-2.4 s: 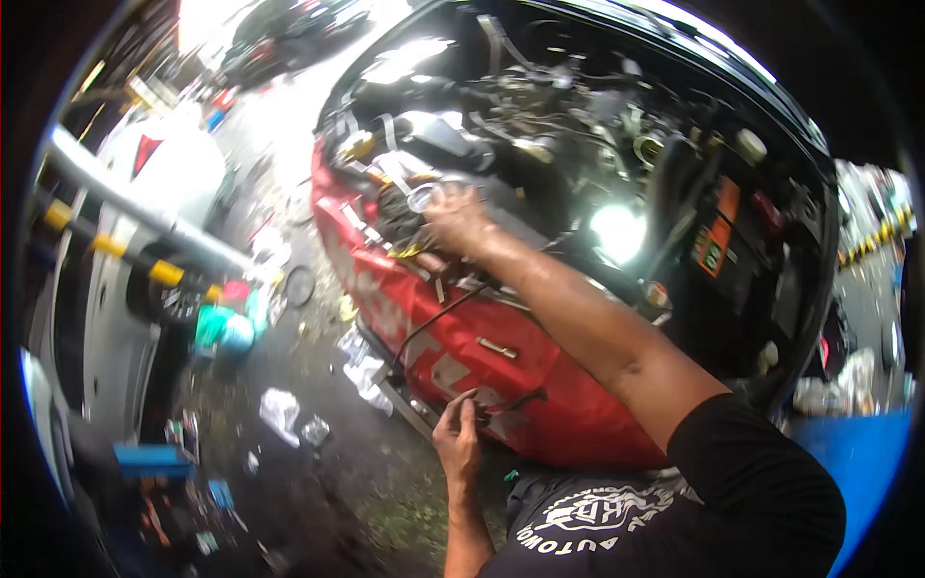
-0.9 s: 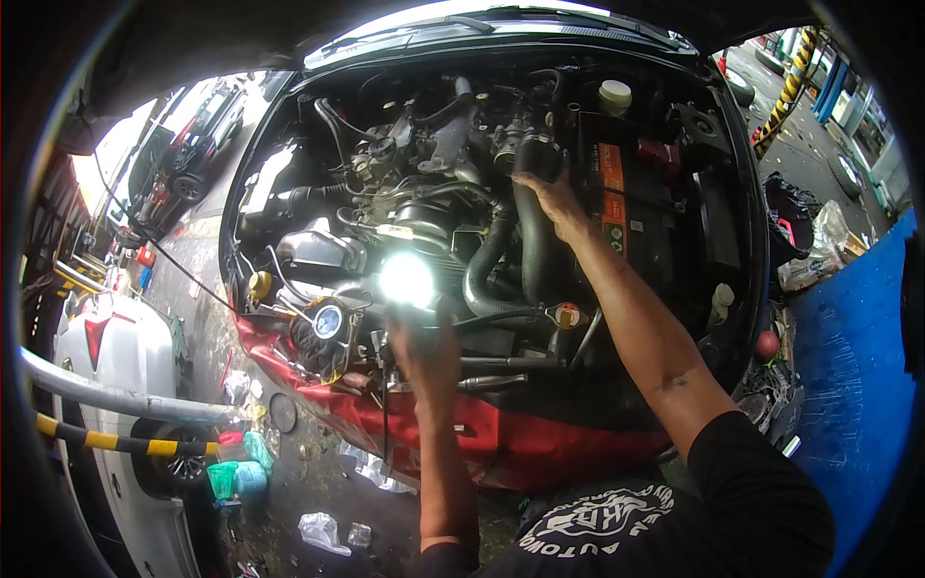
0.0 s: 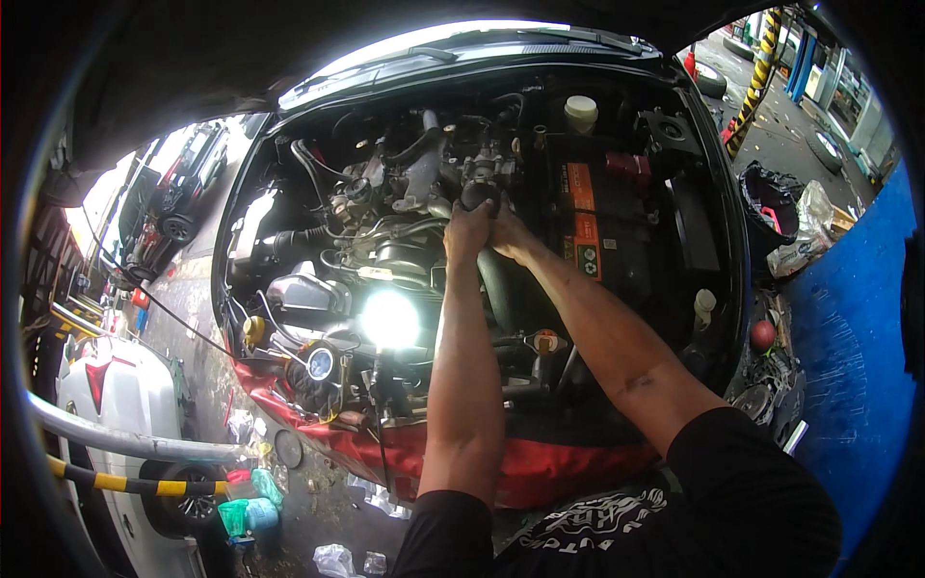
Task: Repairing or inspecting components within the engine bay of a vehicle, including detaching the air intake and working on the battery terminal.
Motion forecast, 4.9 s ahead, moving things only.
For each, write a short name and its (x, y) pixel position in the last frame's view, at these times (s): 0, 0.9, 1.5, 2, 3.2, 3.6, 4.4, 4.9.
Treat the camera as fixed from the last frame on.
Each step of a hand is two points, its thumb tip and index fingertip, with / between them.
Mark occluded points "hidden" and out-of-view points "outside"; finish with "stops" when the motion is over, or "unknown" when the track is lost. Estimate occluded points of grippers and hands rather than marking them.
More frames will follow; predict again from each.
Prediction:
black rubber intake hose: (491, 263) (483, 284) (495, 286) (498, 280) (497, 285) (495, 280) (491, 293) (478, 260)
left hand: (494, 200)/(456, 201) (483, 206)/(453, 220) (524, 210)/(511, 213) (519, 194)/(509, 206) (478, 194)/(487, 199) (482, 193)/(487, 190) (324, 435)/(324, 428) (309, 339)/(292, 348)
right hand: (469, 220)/(505, 189) (470, 234)/(490, 227) (479, 244)/(491, 222) (487, 221)/(503, 193) (484, 225)/(490, 215) (488, 215)/(491, 209) (453, 235)/(467, 209) (557, 479)/(550, 473)

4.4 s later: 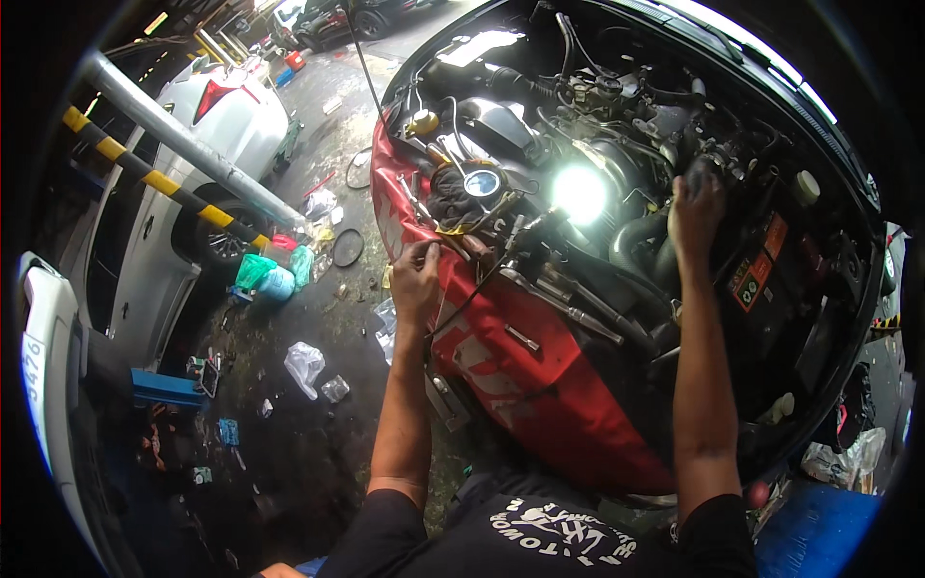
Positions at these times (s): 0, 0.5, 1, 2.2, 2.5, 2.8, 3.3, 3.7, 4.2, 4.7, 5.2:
black rubber intake hose: (671, 246) (689, 212) (689, 212) (674, 236) hidden hidden hidden hidden hidden hidden hidden
long T-handle socket wrench: hidden hidden hidden (806, 245) (782, 220) (769, 204) (762, 199) (770, 192) (778, 199) stops
left hand: (442, 240)/(444, 235) (481, 160)/(455, 158) (441, 157)/(439, 172) (732, 166)/(710, 151) (713, 159)/(688, 153) (727, 175)/(702, 152) (724, 173)/(704, 151) (729, 171)/(718, 148) (731, 174)/(726, 158) stops
right hand: (680, 179)/(701, 172) (607, 433)/(606, 423) (595, 460)/(600, 453) (825, 318)/(813, 313) (814, 274)/(806, 274) (806, 249)/(802, 247) (804, 246)/(803, 234) (818, 220)/(825, 209) (825, 238)/(823, 226) (818, 224)/(818, 214) (817, 238)/(810, 247)

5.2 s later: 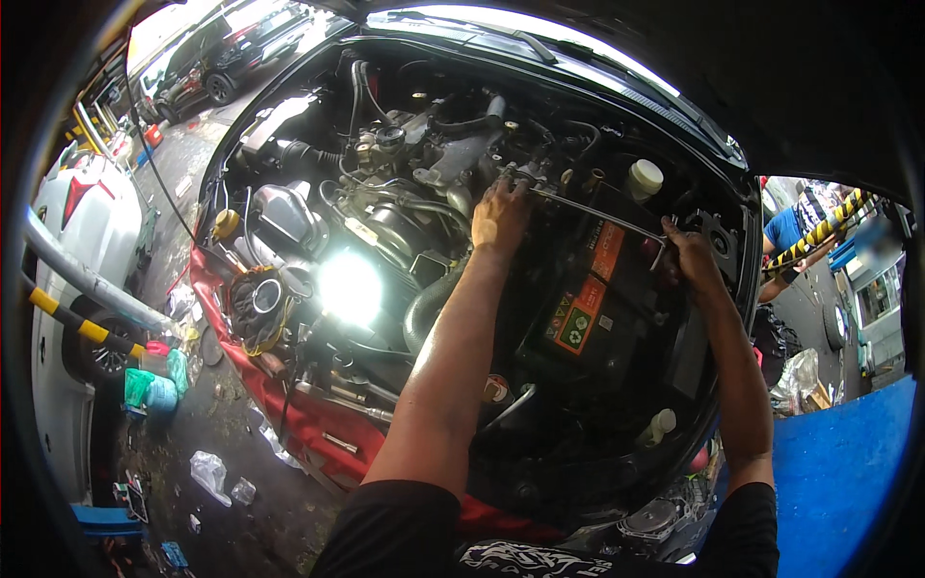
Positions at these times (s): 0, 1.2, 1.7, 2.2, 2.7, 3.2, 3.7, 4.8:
long T-handle socket wrench: (596, 212) (595, 203) (595, 203) (588, 201) (583, 204) (589, 201) (586, 210) (575, 200)
left hand: (534, 200)/(525, 182) (539, 196)/(522, 179) (533, 198)/(519, 184) (539, 198)/(515, 177) (536, 198)/(519, 179) (536, 198)/(519, 178) (537, 200)/(513, 175) (534, 201)/(502, 188)
right hand: (662, 235)/(656, 246) (671, 246)/(671, 209) (667, 241)/(661, 209) (637, 200)/(639, 225) (648, 237)/(643, 220) (639, 206)/(640, 209) (636, 238)/(639, 222) (638, 216)/(645, 217)

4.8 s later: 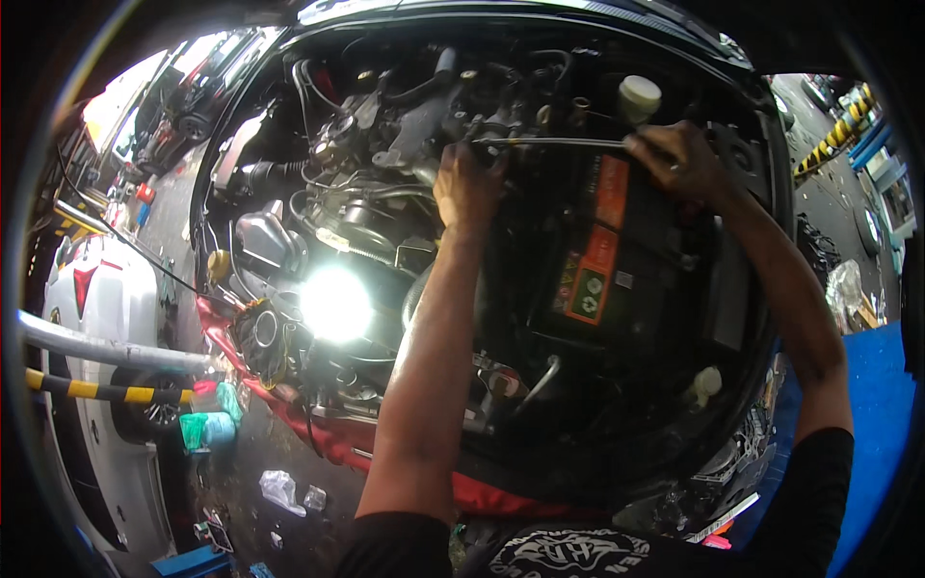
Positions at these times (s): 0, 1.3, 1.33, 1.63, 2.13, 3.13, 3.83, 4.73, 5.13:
long T-handle socket wrench: (556, 142) (563, 139) (563, 139) (561, 141) (560, 141) (576, 149) (648, 433) (680, 395) (492, 512)
metal wrench with deep socket: hidden hidden hidden hidden hidden hidden hidden (230, 247) (198, 371)
left hand: (511, 154)/(472, 148) (504, 151)/(483, 134) (504, 151)/(483, 134) (501, 151)/(481, 137) (502, 151)/(481, 135) (498, 157)/(474, 134) (438, 158)/(416, 149) (251, 240)/(272, 236) (216, 345)/(227, 356)
right hand: (636, 145)/(646, 144) (642, 147)/(637, 136) (641, 146)/(638, 137) (645, 144)/(650, 147) (638, 143)/(649, 148) (658, 158)/(663, 154) (671, 470)/(652, 466) (713, 467)/(698, 457) (607, 533)/(583, 529)

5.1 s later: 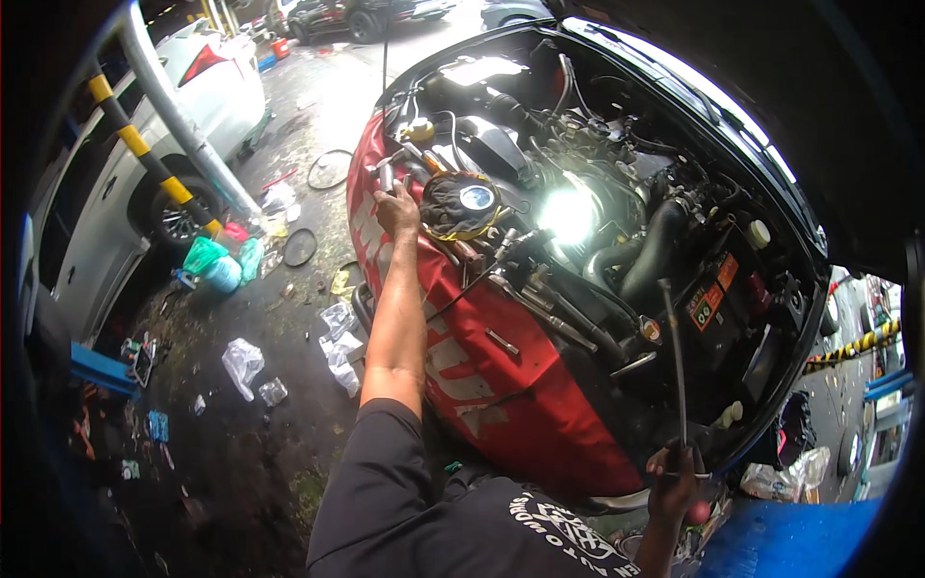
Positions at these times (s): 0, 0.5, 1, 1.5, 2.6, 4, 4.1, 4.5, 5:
long T-handle socket wrench: (679, 368) (490, 280) (434, 199) (436, 207) stops
corded work light: (567, 215) (567, 215) (567, 215) (567, 215) (639, 171) (665, 277) (667, 293) (672, 304) (677, 349)
left hand: (400, 177)/(391, 195) (389, 177)/(401, 189) (366, 316)/(375, 319) (389, 321)/(388, 316) (600, 243)/(599, 208) (631, 355)/(635, 297) (612, 319)/(620, 283) (554, 219)/(535, 217) (516, 218)/(512, 217)
right hand: (694, 448)/(675, 445) (538, 343)/(526, 347) (441, 239)/(442, 220) (504, 316)/(515, 281) (708, 402)/(716, 392) (650, 337)/(650, 309) (657, 347)/(659, 321) (682, 378)/(684, 349) (669, 388)/(674, 369)

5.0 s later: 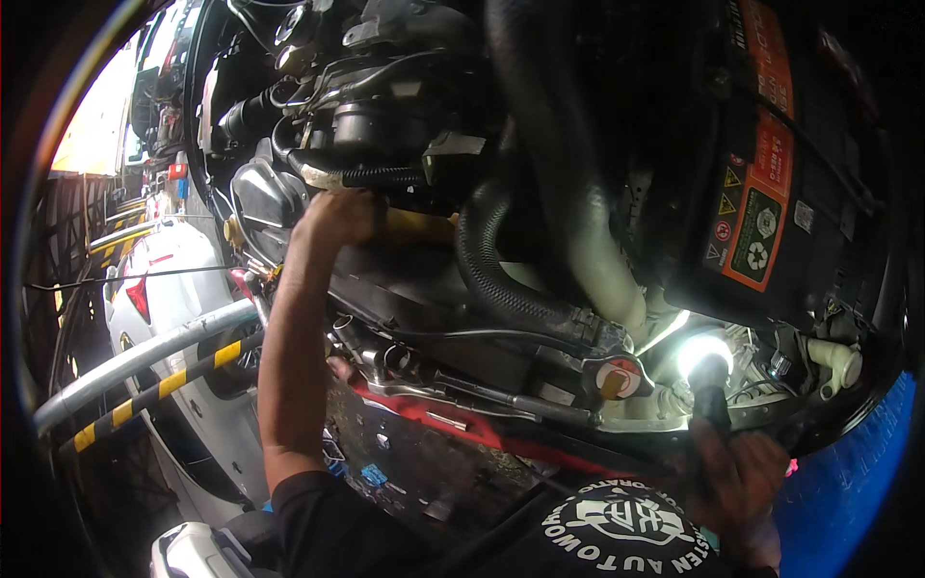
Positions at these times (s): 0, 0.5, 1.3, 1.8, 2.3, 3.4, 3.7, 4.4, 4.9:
corded work light: (704, 358) (650, 329) (654, 321) (665, 334) (663, 367) (663, 367) (663, 367) hidden hidden
left hand: (370, 211)/(371, 206) (393, 200)/(403, 183) (391, 197)/(393, 184) (374, 203)/(378, 189) (373, 199)/(371, 185) (452, 460)/(459, 446) (465, 476)/(469, 464) (424, 465)/(421, 454) (288, 351)/(286, 340)
right hand: (683, 454)/(692, 421) (667, 419)/(660, 382) (665, 426)/(661, 382) (657, 415)/(655, 383) (729, 389)/(744, 353) (772, 289)/(775, 269) (777, 283)/(773, 252) (471, 470)/(471, 459) (474, 469)/(483, 458)

